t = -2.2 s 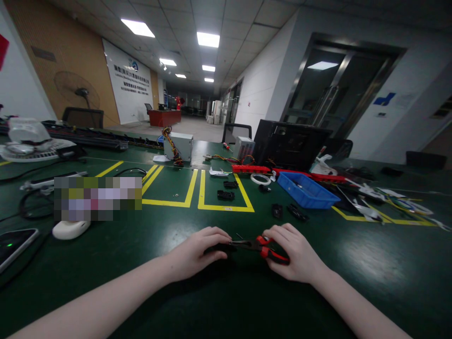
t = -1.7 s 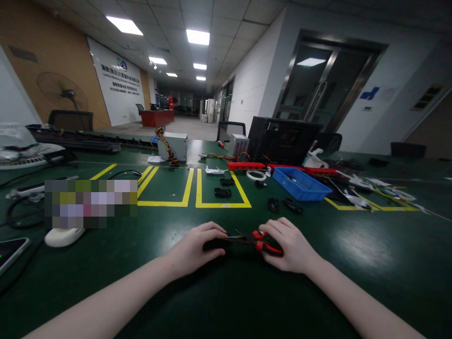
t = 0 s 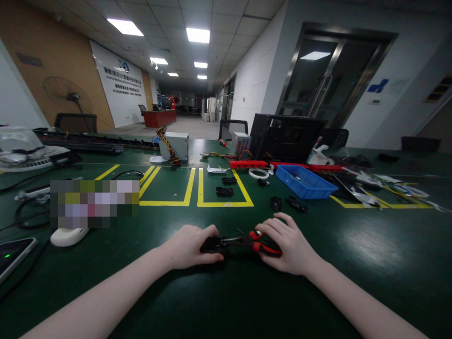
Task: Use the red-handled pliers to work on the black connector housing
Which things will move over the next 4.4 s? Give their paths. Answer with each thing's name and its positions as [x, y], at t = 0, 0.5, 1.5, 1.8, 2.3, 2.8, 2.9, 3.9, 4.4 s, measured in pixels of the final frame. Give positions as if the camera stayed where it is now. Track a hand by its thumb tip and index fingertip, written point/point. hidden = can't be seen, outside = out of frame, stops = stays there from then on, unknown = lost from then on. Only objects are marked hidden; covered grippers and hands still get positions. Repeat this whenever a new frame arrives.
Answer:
left hand: [221, 258]/[217, 241] [222, 258]/[215, 244] [222, 263]/[217, 245] [223, 261]/[215, 247] [222, 263]/[215, 246] [223, 264]/[216, 245] [222, 261]/[218, 242] [225, 269]/[218, 244] [223, 262]/[214, 245]

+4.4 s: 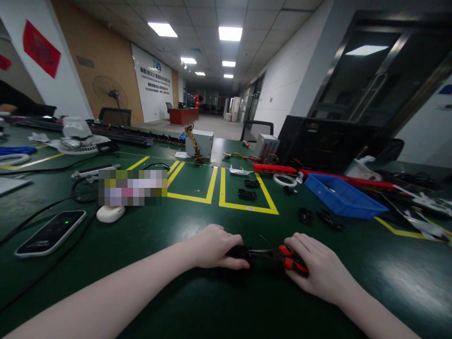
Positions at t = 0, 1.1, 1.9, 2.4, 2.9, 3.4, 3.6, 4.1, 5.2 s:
red-handled pliers: [282, 257] [281, 255] [285, 253] [283, 257] [283, 258] [283, 258] [284, 258] [284, 257] [290, 252]
left hand: [246, 269]/[236, 249] [249, 270]/[238, 249] [250, 269]/[244, 250] [250, 272]/[257, 244] [250, 273]/[255, 247] [251, 273]/[253, 250] [250, 273]/[255, 248] [250, 273]/[256, 246] [250, 269]/[258, 243]
right hand: [289, 263]/[283, 244] [291, 262]/[284, 244] [290, 256]/[286, 238] [290, 261]/[283, 245] [289, 262]/[284, 247] [290, 261]/[284, 246] [290, 261]/[284, 247] [289, 261]/[283, 247] [296, 252]/[285, 236]

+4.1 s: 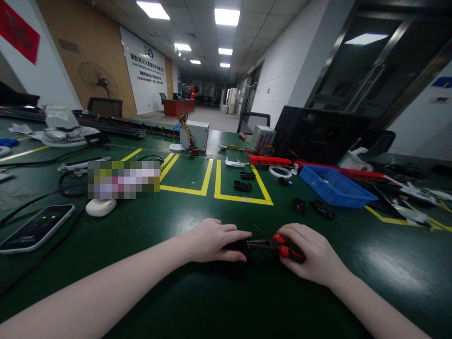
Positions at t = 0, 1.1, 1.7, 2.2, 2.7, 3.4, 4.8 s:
red-handled pliers: [278, 246] [284, 240] [271, 245] [269, 248] [268, 244] [270, 248] [271, 241]
left hand: [244, 261]/[251, 235] [245, 258]/[252, 233] [245, 264]/[251, 238] [244, 267]/[250, 238] [246, 270]/[249, 237] [248, 273]/[249, 243] [238, 252]/[242, 237]
right hand: [283, 249]/[278, 235] [290, 240]/[280, 226] [263, 249]/[269, 235] [263, 251]/[266, 236] [261, 250]/[265, 237] [260, 251]/[269, 245] [263, 250]/[269, 235]

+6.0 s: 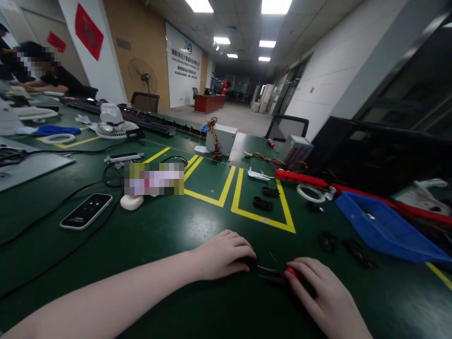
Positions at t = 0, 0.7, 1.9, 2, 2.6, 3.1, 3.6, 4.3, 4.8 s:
red-handled pliers: [287, 276] [295, 289] stops
black connector housing: [328, 242] [328, 242] [356, 270] [351, 266] [370, 273] [365, 272] [361, 255] [338, 252] [338, 252]
right hand: [289, 277]/[288, 267] [336, 262]/[330, 253] [374, 290]/[359, 267] [377, 292]/[356, 267] [362, 270]/[368, 271] [360, 271]/[361, 264] [373, 266]/[363, 254] [369, 275]/[370, 281] [362, 272]/[359, 274]

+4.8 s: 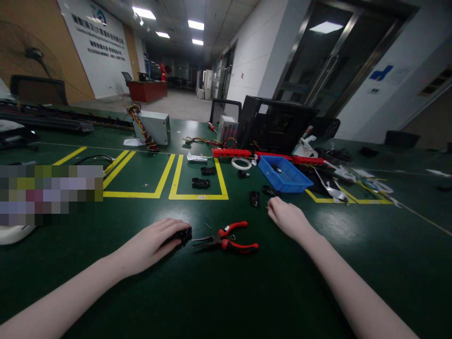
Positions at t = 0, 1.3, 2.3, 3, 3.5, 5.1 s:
black connector housing: [269, 192] [269, 192] hidden [276, 198] [285, 263] [294, 295]
left hand: [178, 239]/[192, 227] [176, 239]/[192, 225] [176, 239]/[191, 219] [190, 256]/[212, 250] [266, 275]/[296, 270] [271, 289]/[277, 264]
right hand: [270, 207]/[269, 209] [263, 206]/[254, 204] [258, 191]/[252, 190] [274, 193]/[268, 191] [280, 245]/[271, 233] unknown

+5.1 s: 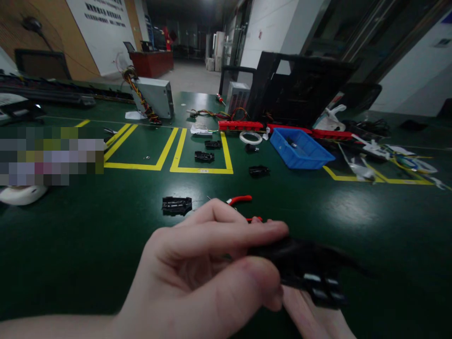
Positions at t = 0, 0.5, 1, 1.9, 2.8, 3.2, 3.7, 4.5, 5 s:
black connector housing: [304, 268] [283, 257] [259, 238] [229, 256] [228, 262] [226, 249] [225, 250] [218, 246] [220, 247]
small metal pin: hidden hidden hidden [254, 253] [261, 264] [263, 269] hidden hidden hidden
left hand: [266, 258]/[280, 229] [245, 243]/[261, 219] [224, 213]/[234, 209] [220, 233]/[217, 238] [232, 231]/[225, 243] [214, 222]/[212, 233] [219, 226]/[213, 235] [215, 223]/[211, 235] [215, 224]/[211, 236]

